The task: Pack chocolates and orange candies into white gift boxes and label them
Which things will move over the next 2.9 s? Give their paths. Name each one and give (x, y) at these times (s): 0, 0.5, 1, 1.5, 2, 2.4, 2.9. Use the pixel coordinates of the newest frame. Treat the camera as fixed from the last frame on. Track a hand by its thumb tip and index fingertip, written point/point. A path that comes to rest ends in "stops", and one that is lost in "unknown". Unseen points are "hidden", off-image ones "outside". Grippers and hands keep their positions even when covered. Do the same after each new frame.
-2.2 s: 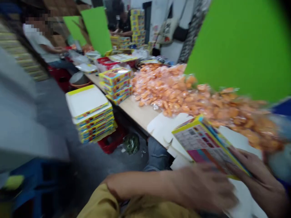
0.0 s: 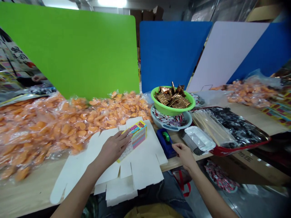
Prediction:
colorful printed candy box: (134, 139) (134, 139) (134, 139) (134, 134) (133, 133) (134, 135) (134, 136)
right hand: (173, 145)/(174, 148) (175, 154)/(176, 157) (175, 159)/(175, 161) (139, 127)/(143, 121) (137, 126)/(143, 128) (174, 144)/(174, 143) (175, 147)/(174, 148)

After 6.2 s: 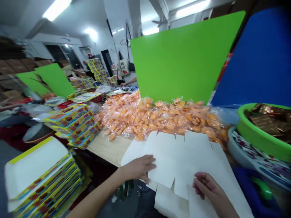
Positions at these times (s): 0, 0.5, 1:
white folding box blank with yellow flaps: (182, 165) (186, 165) (188, 173)
left hand: (149, 185)/(156, 166) (156, 190)/(161, 171) (157, 183)/(161, 170)

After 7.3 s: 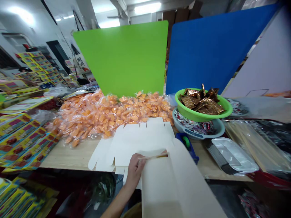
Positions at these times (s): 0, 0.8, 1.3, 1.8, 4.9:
white folding box blank with yellow flaps: (166, 185) (163, 182) (164, 181) (163, 177) (149, 136)
aluminum foil tray: (234, 154) (234, 154) (234, 154) (234, 154) (235, 145)
left hand: (144, 159)/(147, 161) (148, 161)/(151, 160) (149, 159)/(151, 159) (154, 154)/(157, 156) (249, 176)/(255, 189)

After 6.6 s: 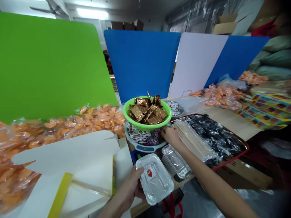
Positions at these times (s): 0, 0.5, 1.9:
aluminum foil tray: (154, 179) (155, 176) (91, 187)
red patterned sachet: (163, 133) (152, 178) (88, 186)
small black packet: hidden (201, 124) (91, 193)
left hand: (146, 167)/(147, 165) (148, 164)/(149, 164) (84, 173)/(88, 177)
right hand: (164, 131)/(163, 132) (198, 125)/(199, 125) (153, 115)/(156, 117)

